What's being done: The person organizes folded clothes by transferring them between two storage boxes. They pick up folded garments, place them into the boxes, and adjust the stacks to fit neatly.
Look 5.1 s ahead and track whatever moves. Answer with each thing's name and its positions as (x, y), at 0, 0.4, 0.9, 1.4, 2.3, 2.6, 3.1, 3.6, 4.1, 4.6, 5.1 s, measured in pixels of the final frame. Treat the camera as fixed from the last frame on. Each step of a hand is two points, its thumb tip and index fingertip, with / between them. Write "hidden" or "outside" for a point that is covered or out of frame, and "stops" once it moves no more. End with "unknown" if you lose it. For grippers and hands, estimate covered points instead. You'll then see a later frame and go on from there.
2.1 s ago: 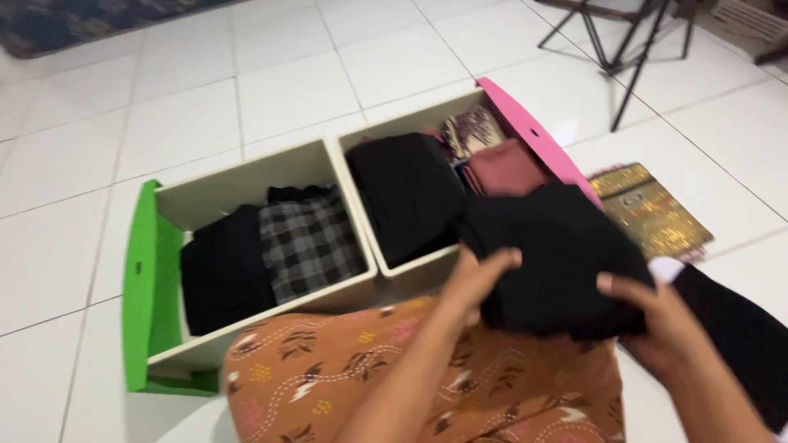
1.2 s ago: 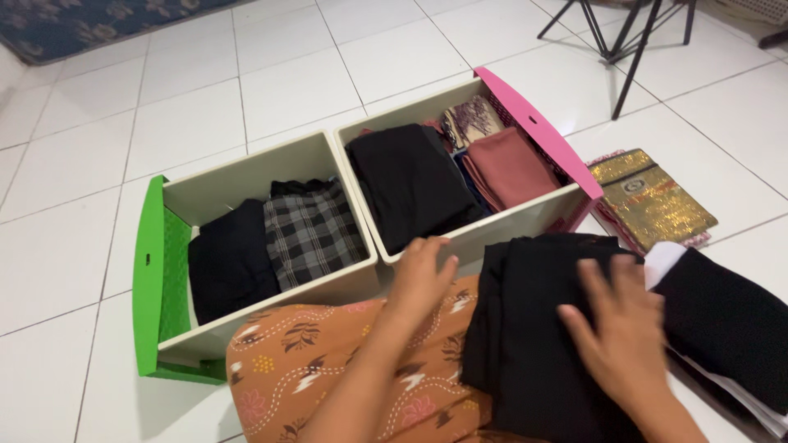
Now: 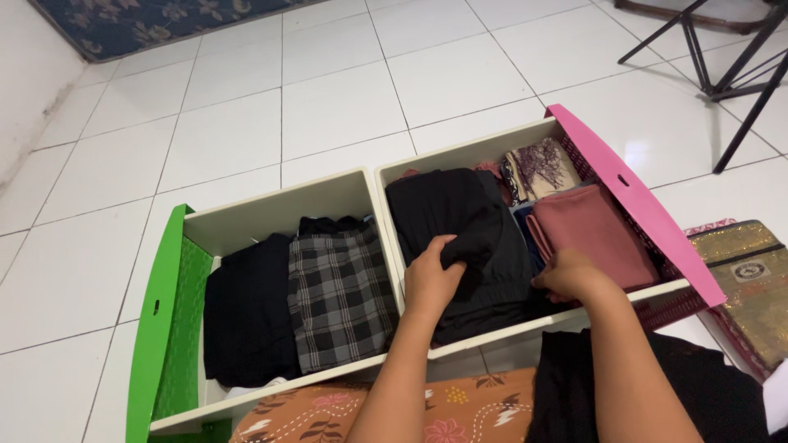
folded black clothes stack: (653, 388) (653, 388) (653, 388) (653, 388) (653, 388) (653, 388) (653, 388) (653, 388) (653, 388) outside outside
folded black trousers: (456, 240) (455, 228) (451, 224) (451, 223) (484, 256) (452, 280) (322, 395) outside (305, 413) stops
left hand: (462, 265)/(452, 237) (491, 284)/(461, 237) (475, 274)/(452, 236) (474, 275)/(453, 235) (499, 337)/(503, 280) (388, 420)/(425, 398) outside outside outside outside/(537, 440) (603, 429)/(576, 403)
right hand: (535, 285)/(547, 289) (527, 247)/(524, 250) (514, 242)/(513, 248) (513, 242)/(514, 249) (560, 212)/(509, 214) (567, 219)/(494, 212) (302, 430)/(262, 351) outside outside/(388, 416) outside (618, 395)/(643, 366)

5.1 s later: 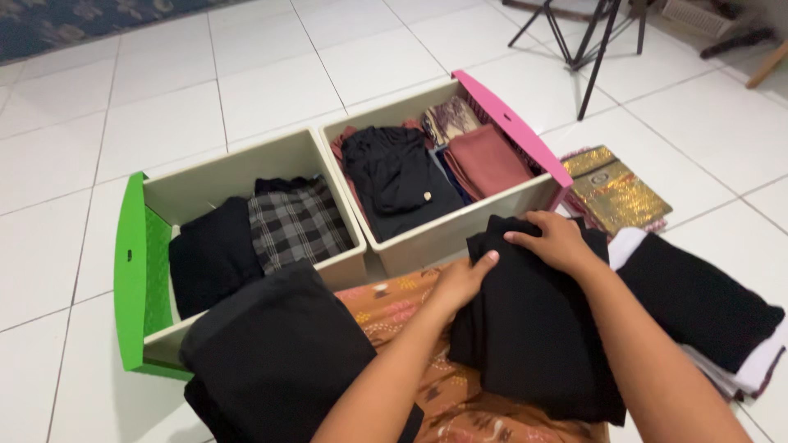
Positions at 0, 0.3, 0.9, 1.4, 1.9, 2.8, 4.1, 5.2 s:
folded black clothes stack: (539, 322) (544, 319) (550, 282) (415, 139) (404, 189) (397, 178) stops
left hand: (498, 254)/(485, 257) (527, 279)/(487, 275) (508, 239)/(508, 237) (358, 107)/(363, 113) (374, 169)/(336, 158) (384, 165)/(360, 162) stops
right hand: (507, 238)/(522, 222) (534, 234)/(555, 219) (586, 287)/(590, 263) (442, 124)/(436, 102) (416, 169)/(425, 166) (381, 206)/(381, 162) (380, 201)/(380, 161) (379, 214)/(380, 161)

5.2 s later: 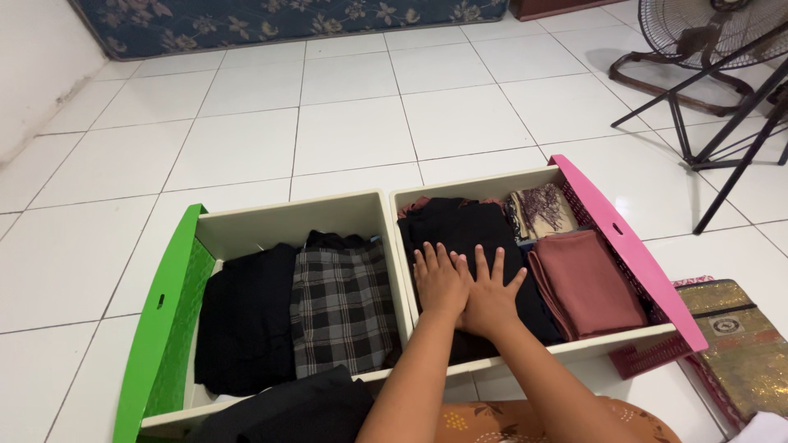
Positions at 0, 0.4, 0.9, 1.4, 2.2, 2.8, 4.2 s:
folded black trousers: (293, 412) (293, 412) (293, 412) (293, 412) outside outside (491, 290)
left hand: (461, 257)/(437, 244) (461, 258)/(438, 245) (462, 261)/(443, 245) (439, 275)/(425, 251) outside outside (460, 264)/(406, 239)
right hand: (444, 317)/(458, 254) (442, 316)/(459, 254) (444, 311)/(462, 256) (423, 304)/(434, 252) outside outside/(382, 431) (520, 261)/(515, 253)

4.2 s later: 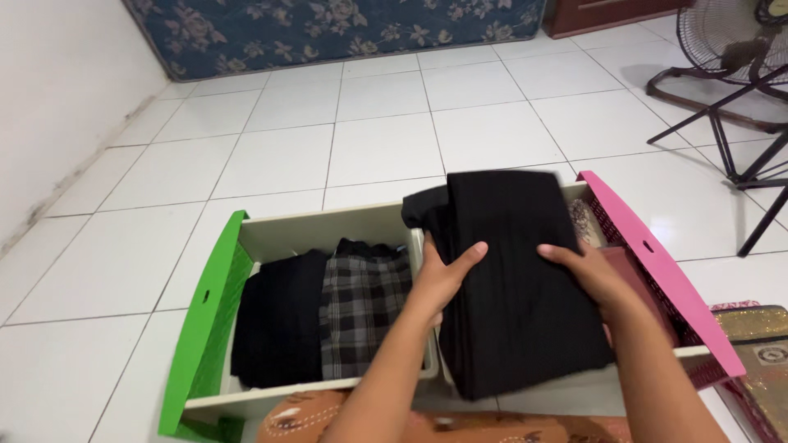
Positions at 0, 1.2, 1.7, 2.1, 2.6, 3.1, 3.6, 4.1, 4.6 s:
folded black trousers: (517, 283) (499, 277) (502, 273) (502, 271) (495, 272) (493, 281) stops
left hand: (486, 251)/(436, 231) (489, 281)/(477, 255) (486, 231)/(460, 207) (489, 233)/(455, 213) (472, 241)/(463, 219) (358, 289)/(348, 280) (352, 285)/(330, 300) (363, 271)/(345, 290) (371, 278)/(356, 279)
right hand: (546, 253)/(542, 248) (489, 284)/(486, 253) (490, 284)/(492, 253) (490, 284)/(490, 253) (487, 284)/(485, 250) (402, 299)/(401, 270) (401, 297)/(405, 276) stops

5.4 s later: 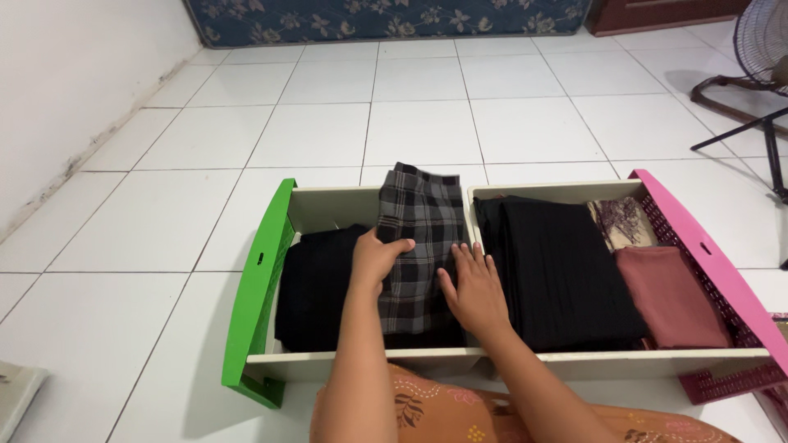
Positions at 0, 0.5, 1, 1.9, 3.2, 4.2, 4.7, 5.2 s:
folded grey plaid garment: (421, 250) (430, 218) (541, 250) (575, 261) (689, 264) (679, 268) (673, 269) (672, 269)
left hand: (411, 247)/(404, 236) (395, 235)/(396, 209) (508, 267)/(492, 232) (542, 275)/(519, 272) (684, 292)/(657, 269) (643, 280)/(634, 253) stops
right hand: (440, 272)/(457, 245) (465, 258)/(464, 236) (530, 278)/(545, 246) (605, 261)/(597, 264) (689, 298)/(727, 259) (663, 270)/(693, 238) (655, 276)/(681, 244) (686, 273)/(686, 247)

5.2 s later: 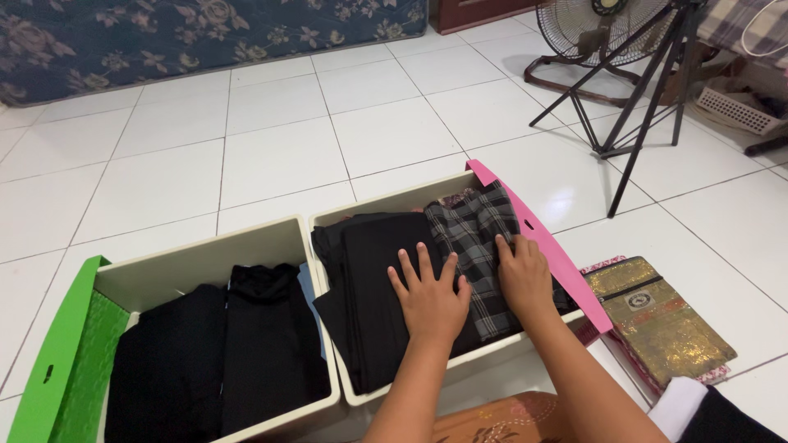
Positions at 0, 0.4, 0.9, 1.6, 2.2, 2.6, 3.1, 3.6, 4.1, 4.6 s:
left hand: (462, 279)/(453, 254) (462, 280)/(452, 255) (462, 280)/(452, 255) (463, 281)/(452, 255) (464, 279)/(453, 255) (463, 278)/(453, 254) (463, 278)/(443, 248) (461, 278)/(443, 251) (460, 278)/(444, 252) (439, 268)/(421, 239)
right hand: (506, 258)/(500, 234) (502, 258)/(499, 231) (497, 264)/(489, 235) (502, 268)/(488, 235) (473, 249)/(488, 214) (475, 246)/(492, 214) (458, 262)/(451, 231) (457, 257)/(457, 223) (459, 264)/(463, 233) (460, 264)/(462, 235)

